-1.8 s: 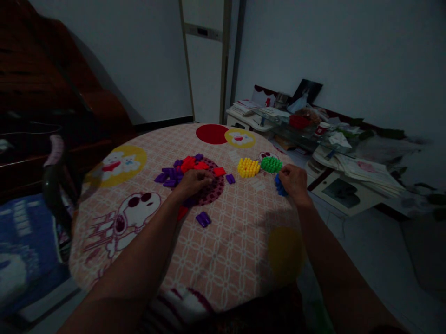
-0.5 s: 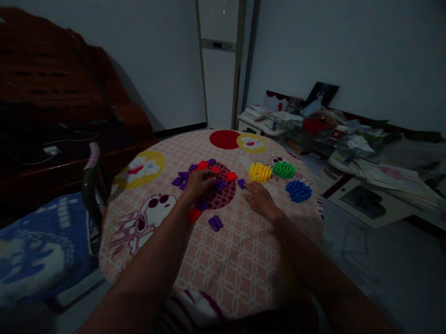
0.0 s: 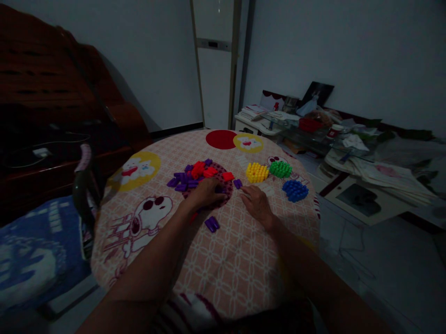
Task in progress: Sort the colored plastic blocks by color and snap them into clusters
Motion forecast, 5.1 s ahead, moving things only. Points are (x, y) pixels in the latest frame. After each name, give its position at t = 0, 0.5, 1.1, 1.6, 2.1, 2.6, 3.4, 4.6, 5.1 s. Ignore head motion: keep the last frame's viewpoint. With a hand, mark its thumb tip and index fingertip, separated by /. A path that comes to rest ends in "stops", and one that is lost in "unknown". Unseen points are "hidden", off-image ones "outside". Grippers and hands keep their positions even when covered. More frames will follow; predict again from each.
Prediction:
purple plastic block: (219, 189) (230, 199) (261, 188) (258, 191) stops
purple plastic block: hidden hidden (187, 176) (216, 180) (221, 184) (239, 195) (258, 188) stops
purple plastic block: hidden hidden hidden hidden hidden hidden (213, 178) (262, 180) (267, 186)
red plastic block: hidden hidden (205, 185) (224, 193) stops
left hand: (225, 195)/(222, 192) (223, 185)/(224, 184) (193, 175)/(190, 175) (218, 188)/(221, 177) (221, 178)/(220, 176) (242, 189)/(240, 186) (213, 179)/(215, 174) (227, 180)/(225, 180) (199, 198)/(201, 196)
right hand: (241, 195)/(237, 190) (229, 206)/(225, 195) (257, 192)/(256, 186) (257, 197)/(252, 184) (254, 189)/(254, 179) (244, 194)/(242, 195) (261, 188)/(261, 194) (267, 185)/(265, 185) (270, 185)/(271, 189)

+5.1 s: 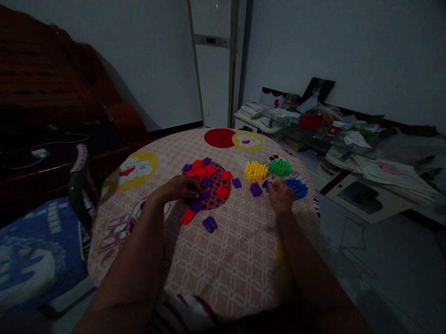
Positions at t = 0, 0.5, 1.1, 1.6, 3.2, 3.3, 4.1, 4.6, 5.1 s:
purple plastic block: (204, 195) (206, 193) (237, 193) (263, 187) (262, 186) (262, 186) hidden hidden hidden
left hand: (196, 197)/(199, 196) (200, 196)/(200, 194) (232, 197)/(233, 195) (230, 190)/(232, 188) (228, 189)/(230, 188) (226, 187)/(228, 187) (228, 190)/(236, 184) (233, 189)/(237, 188) (243, 189)/(245, 185)
right hand: (269, 184)/(269, 187) (269, 182)/(268, 183) (242, 195)/(240, 196) (266, 183)/(268, 190) (267, 180)/(268, 191) (268, 180)/(268, 190) (272, 180)/(268, 187) stops

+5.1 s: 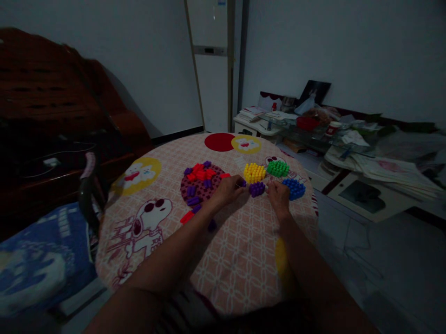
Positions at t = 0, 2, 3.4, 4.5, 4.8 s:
purple plastic block: (193, 201) (257, 194) hidden hidden hidden
left hand: (242, 190)/(244, 186) (258, 198)/(254, 193) (220, 174)/(221, 172) (210, 169)/(212, 165) (214, 166)/(216, 162)

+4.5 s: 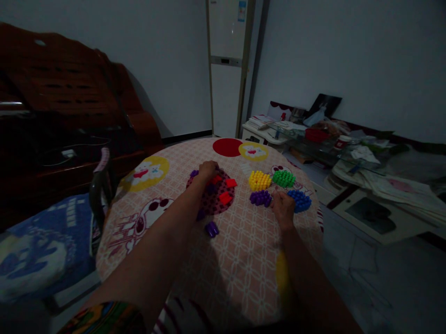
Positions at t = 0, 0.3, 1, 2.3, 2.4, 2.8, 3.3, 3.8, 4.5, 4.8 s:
purple plastic block: (215, 170) (220, 172) (261, 199) hidden hidden hidden hidden hidden hidden hidden
purple plastic block: (194, 173) (194, 173) hidden (193, 172) (194, 172) (221, 171) (255, 200) hidden hidden hidden
purple plastic block: (212, 229) (212, 229) (212, 229) (212, 229) (212, 229) (212, 229) (212, 229) (216, 227) (223, 224) (256, 212)
left hand: (216, 173)/(219, 170) (220, 171)/(222, 166) (261, 206)/(262, 206) (195, 176)/(195, 172) (194, 176)/(195, 172) (221, 173)/(219, 173) (259, 209)/(254, 208) (248, 205)/(248, 204) (220, 227)/(219, 225) (253, 214)/(252, 213)

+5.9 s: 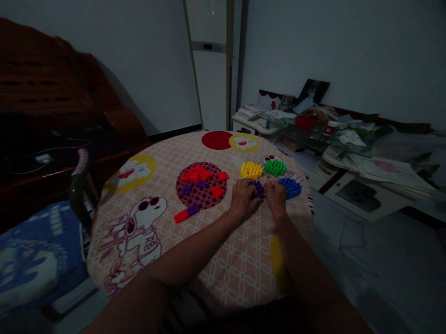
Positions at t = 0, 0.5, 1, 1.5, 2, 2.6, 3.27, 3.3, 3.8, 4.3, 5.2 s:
purple plastic block: (186, 188) (186, 188) (184, 189) (242, 193) (251, 194) (251, 193) hidden hidden hidden hidden hidden
purple plastic block: (193, 209) (193, 209) (193, 209) (193, 209) (193, 209) (193, 209) (196, 205) (199, 202) (233, 193) (242, 190) (244, 193)
left hand: (259, 198)/(256, 196) (248, 193)/(249, 186) (185, 191)/(185, 185) (240, 199)/(243, 197) (249, 201)/(252, 199) (249, 201)/(252, 194) (193, 211)/(197, 202) (196, 209)/(199, 200) (233, 194)/(234, 193) (243, 199)/(244, 186) (201, 186)/(206, 182)

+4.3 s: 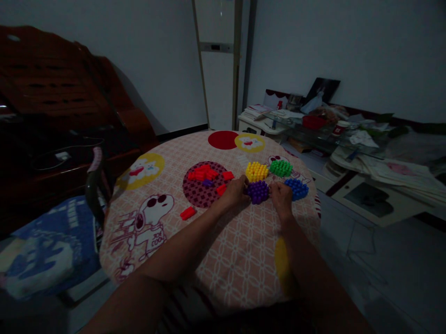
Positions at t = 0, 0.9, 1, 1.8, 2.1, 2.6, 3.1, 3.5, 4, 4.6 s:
purple plastic block: (207, 183) (208, 182) (208, 182) (243, 184) (247, 190) (249, 193) hidden hidden hidden hidden
left hand: (248, 199)/(249, 187) (207, 185)/(212, 181) (208, 185)/(213, 181) (244, 186)/(240, 186) (246, 190)/(241, 189) (254, 204)/(252, 195) (256, 207)/(252, 183) (256, 209)/(250, 181) (256, 205)/(250, 179) (230, 188)/(230, 188)
right hand: (273, 183)/(269, 191) (273, 183)/(269, 191) (273, 183)/(269, 191) (273, 184)/(270, 191) (273, 183)/(270, 192) (273, 183)/(269, 190) (270, 181)/(264, 189) (271, 181)/(266, 189) (275, 181)/(270, 186) (273, 194)/(268, 201)

